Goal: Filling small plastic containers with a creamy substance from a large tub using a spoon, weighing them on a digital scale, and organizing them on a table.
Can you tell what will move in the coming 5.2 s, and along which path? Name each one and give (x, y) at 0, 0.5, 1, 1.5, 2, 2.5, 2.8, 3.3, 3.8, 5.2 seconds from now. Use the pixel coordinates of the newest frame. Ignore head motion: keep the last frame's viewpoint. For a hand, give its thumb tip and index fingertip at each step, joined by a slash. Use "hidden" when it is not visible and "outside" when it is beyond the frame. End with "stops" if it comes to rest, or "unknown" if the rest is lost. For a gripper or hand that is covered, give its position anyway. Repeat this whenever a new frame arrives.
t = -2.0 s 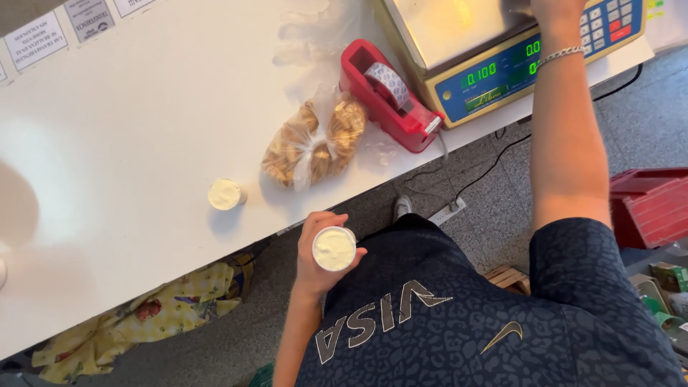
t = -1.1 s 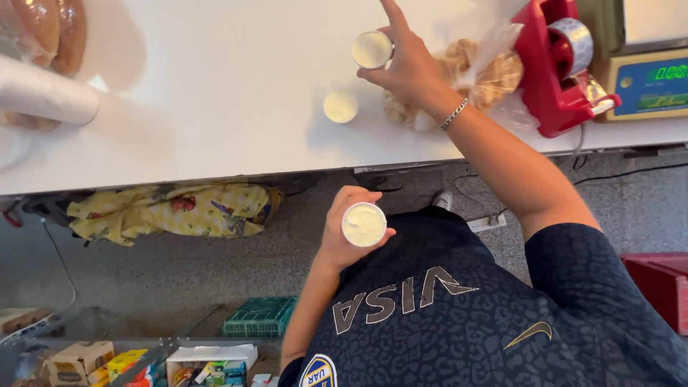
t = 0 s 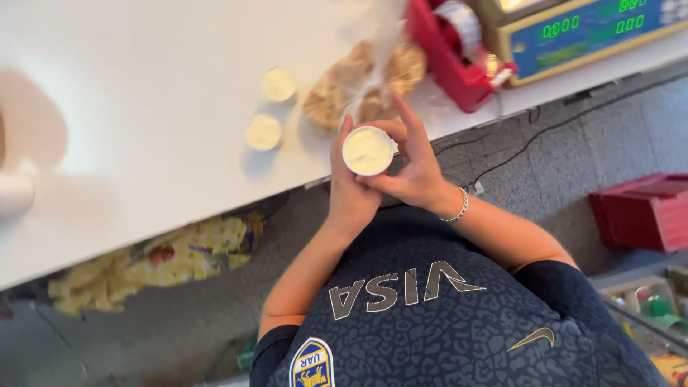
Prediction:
small plastic cup of cream: (368, 152) (473, 40) outside outside stops
left hand: (382, 160)/(342, 119) (395, 153)/(387, 128) (356, 148)/(355, 137) (359, 147)/(358, 140) (366, 144)/(366, 139) (365, 147)/(363, 141) (365, 147)/(365, 142) (369, 148)/(368, 144) (368, 151)/(368, 147) (293, 142)/(239, 130)

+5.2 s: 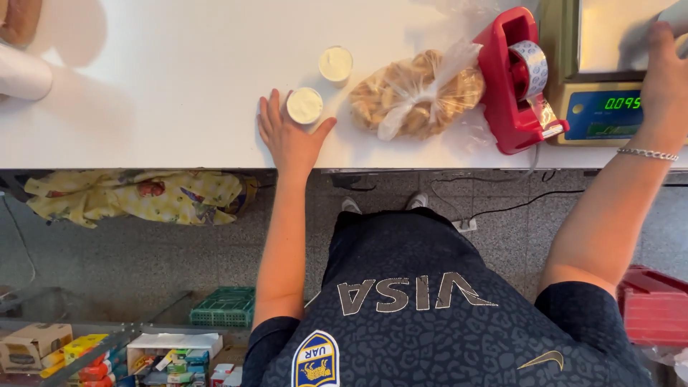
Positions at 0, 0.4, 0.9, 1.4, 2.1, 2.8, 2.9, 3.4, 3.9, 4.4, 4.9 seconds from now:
small plastic cup of cream: (676, 15) (676, 15) (676, 15) (676, 15) hidden hidden hidden (674, 33) outside outside (272, 196)
small plastic cup of cream: (304, 105) (306, 102) (287, 103) (288, 118) (299, 149) (303, 201) (308, 201) (359, 184) (437, 164) (391, 194) (213, 361)
small plastic cup of cream: (335, 63) (335, 63) (335, 63) (340, 63) (324, 93) (322, 139) (321, 137) (345, 120) (390, 107) (338, 145) (185, 309)
left hand: (333, 122)/(285, 93) (330, 112)/(298, 98) (312, 104)/(284, 89) (316, 121)/(296, 106) (328, 161)/(313, 112) (341, 208)/(334, 176) (346, 205)/(335, 173) (385, 183)/(368, 155) (448, 161)/(427, 137) (405, 182)/(380, 166) (248, 310)/(213, 321)
right hand: (659, 28)/outside (678, 88)/outside (340, 105)/(372, 18) (332, 81)/(371, 10) (319, 114)/(351, 30) (425, 114)/(447, 98) (572, 78)/(677, 93) (648, 35)/outside (663, 15)/outside (630, 18)/outside (286, 204)/(307, 102)

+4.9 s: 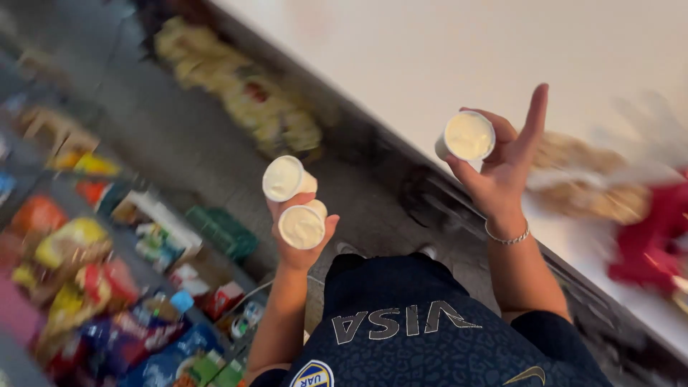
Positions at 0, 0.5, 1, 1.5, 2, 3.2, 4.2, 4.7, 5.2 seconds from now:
small plastic cup of cream: (469, 137) (213, 109) (25, 3) outside outside outside outside outside outside
small plastic cup of cream: (302, 226) (134, 242) outside outside outside outside outside outside outside
small plastic cup of cream: (284, 178) (99, 205) outside outside outside outside outside outside outside
left hand: (335, 215)/(310, 200) (166, 217)/(126, 210) outside outside outside outside outside outside outside
right hand: (447, 156)/(544, 93) (227, 139)/(245, 46) (57, 38)/outside outside outside outside outside outside outside

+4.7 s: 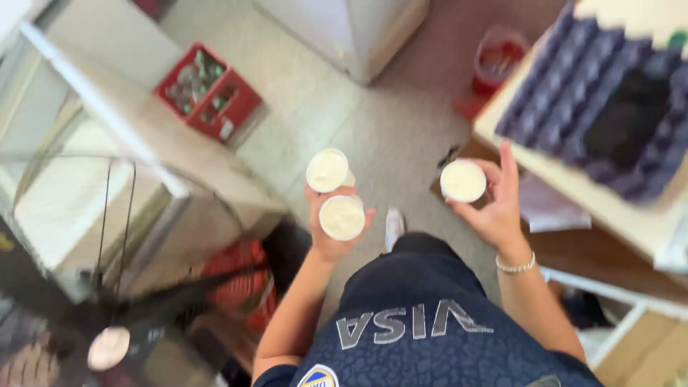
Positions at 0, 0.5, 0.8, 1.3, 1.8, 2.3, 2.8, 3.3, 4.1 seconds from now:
small plastic cup of cream: (463, 181) (453, 10) outside outside outside outside outside outside outside
small plastic cup of cream: (342, 217) outside outside outside outside outside outside outside outside
small plastic cup of cream: (328, 170) outside outside outside outside outside outside outside outside
left hand: (373, 210)/(351, 194) outside outside outside outside outside outside outside outside
right hand: (447, 203)/(509, 142) (437, 48)/outside outside outside outside outside outside outside outside

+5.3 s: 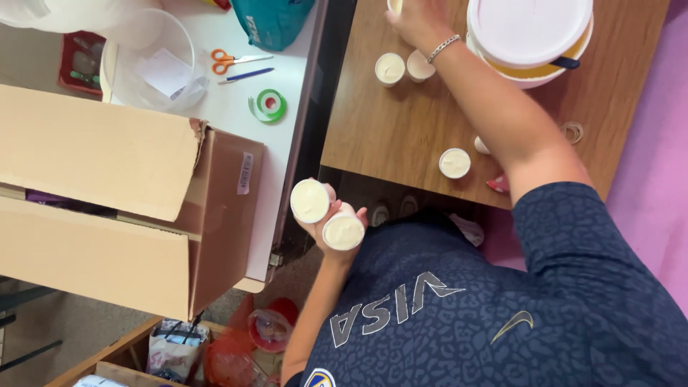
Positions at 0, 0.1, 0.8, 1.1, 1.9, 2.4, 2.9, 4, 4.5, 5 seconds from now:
small plastic cup of cream: (343, 232) (342, 231) (362, 204) (377, 207) (353, 219) (348, 224) (369, 205) (386, 185) (373, 154) (376, 146)
small plastic cup of cream: (310, 201) (310, 201) (338, 165) (360, 164) (330, 180) (322, 193) (350, 169) (388, 144) (404, 117) (407, 114)
larger plastic cup of cream: (480, 145) (480, 145) (480, 145) (494, 140) hidden hidden hidden hidden (433, 12) (433, 12)
left hand: (345, 205)/(299, 193) (348, 208)/(300, 198) (384, 188)/(354, 171) (397, 196)/(363, 167) (377, 208)/(343, 188) (350, 198)/(320, 194) (373, 183)/(344, 169) (397, 180)/(394, 164) (386, 162)/(375, 142) (388, 158)/(377, 131)
right hand: (393, 12)/(407, 5) (392, 15)/outside (493, 161)/(508, 111) (486, 164)/(516, 108) unknown

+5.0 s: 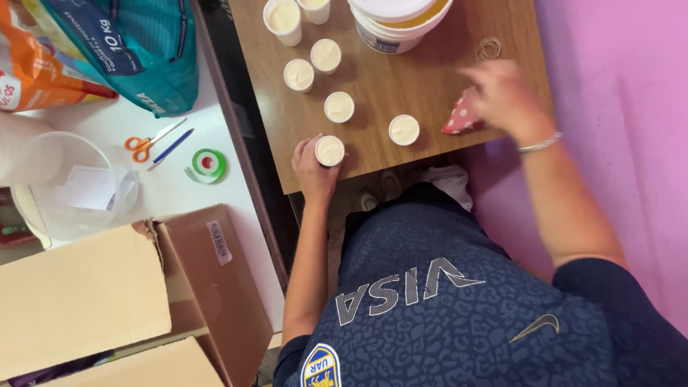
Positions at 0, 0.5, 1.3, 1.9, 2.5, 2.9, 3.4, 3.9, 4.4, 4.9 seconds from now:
small plastic cup of cream: (329, 151) (324, 140) stops
left hand: (346, 156)/(322, 137) (343, 146)/(316, 128) (339, 143)/(311, 127) (327, 154)/(309, 129) (320, 144)/(305, 131) (321, 143)/(306, 131) (318, 142)/(301, 133) (318, 143)/(301, 134) (317, 141)/(301, 137) (314, 147)/(299, 141)
right hand: (465, 94)/(457, 72) (536, 96)/(538, 75) (543, 87)/(539, 82) outside outside outside outside outside outside outside

